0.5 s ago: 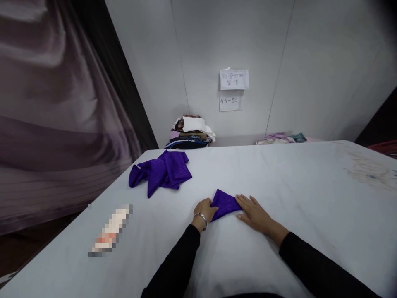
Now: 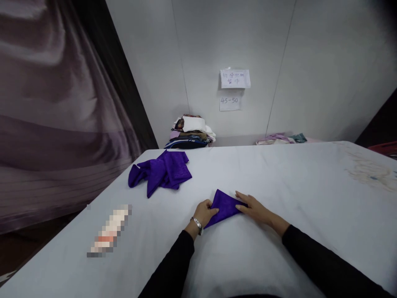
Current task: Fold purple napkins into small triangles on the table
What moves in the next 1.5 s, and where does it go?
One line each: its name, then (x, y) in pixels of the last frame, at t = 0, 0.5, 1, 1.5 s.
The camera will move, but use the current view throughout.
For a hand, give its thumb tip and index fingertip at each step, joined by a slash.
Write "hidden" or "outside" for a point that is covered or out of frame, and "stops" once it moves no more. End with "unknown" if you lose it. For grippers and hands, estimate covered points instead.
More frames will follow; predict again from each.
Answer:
right hand: (237, 206)/(235, 192) (226, 199)/(221, 192) (223, 192)/(225, 195) (224, 191)/(226, 194)

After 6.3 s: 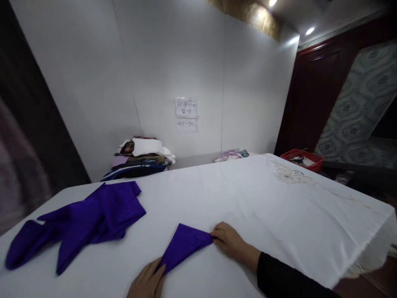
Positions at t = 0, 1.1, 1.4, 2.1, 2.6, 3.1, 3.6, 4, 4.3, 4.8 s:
left hand: (162, 279)/(166, 266) (162, 279)/(167, 271) (161, 279)/(167, 273) (156, 287)/(163, 278) (200, 262)/(196, 239) (200, 266)/(197, 239) (201, 265)/(195, 240) (178, 285)/(172, 256) (163, 290)/(154, 267) (163, 267)/(166, 259)
right hand: (215, 241)/(209, 239) (216, 238)/(214, 241) (216, 238)/(214, 241) (218, 239)/(214, 244) (219, 240)/(214, 246) (202, 251)/(194, 238) unknown

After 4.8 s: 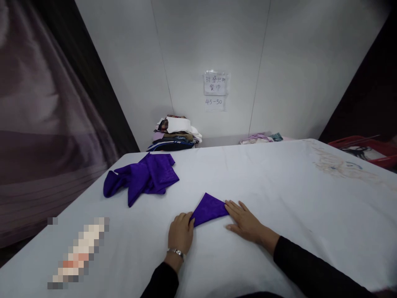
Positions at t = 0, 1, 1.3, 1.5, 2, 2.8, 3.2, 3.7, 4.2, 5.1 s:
purple cloth napkin: (209, 209) (209, 208) (209, 208) (210, 207) (211, 207) (211, 206) (214, 206) (213, 206) (216, 210) (240, 206)
left hand: (192, 219)/(194, 214) (190, 220)/(190, 223) (193, 216)/(195, 213) (218, 217)/(215, 203) (222, 221)/(215, 202) (222, 221)/(214, 202) (207, 205)/(206, 198) (205, 203)/(202, 200) (213, 209)/(212, 206) (234, 206)/(233, 201)

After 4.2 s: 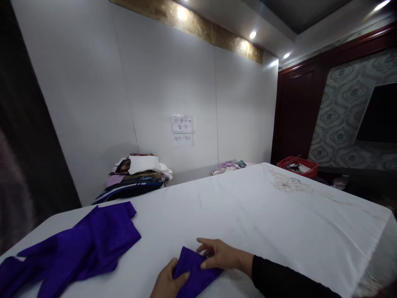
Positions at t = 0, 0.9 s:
purple cloth napkin: (194, 272) (220, 255)
left hand: (189, 272)/(188, 266) (213, 256)/(212, 250)
right hand: (203, 273)/(197, 240) (228, 258)/(218, 247)

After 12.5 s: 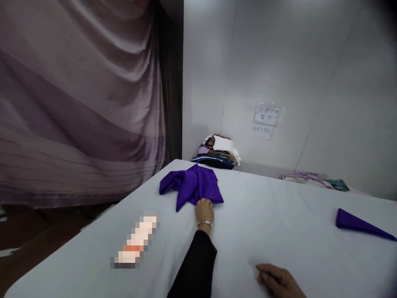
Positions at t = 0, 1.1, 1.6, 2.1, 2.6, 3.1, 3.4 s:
purple cloth napkin: (208, 187) (252, 231) (256, 237) (267, 249) (263, 260) (265, 267) (262, 263)
left hand: (210, 204)/(211, 205) (263, 258)/(258, 254) (253, 249)/(253, 254) (223, 228)/(217, 239) (201, 258)/(197, 258) (223, 215)/(225, 208) (221, 214)/(221, 216)
right hand: (261, 272)/(253, 274) (282, 246)/(277, 247) (271, 249)/(273, 258) (317, 262)/(313, 264) outside/(362, 297) (294, 234)/(288, 228) (297, 230)/(297, 236)

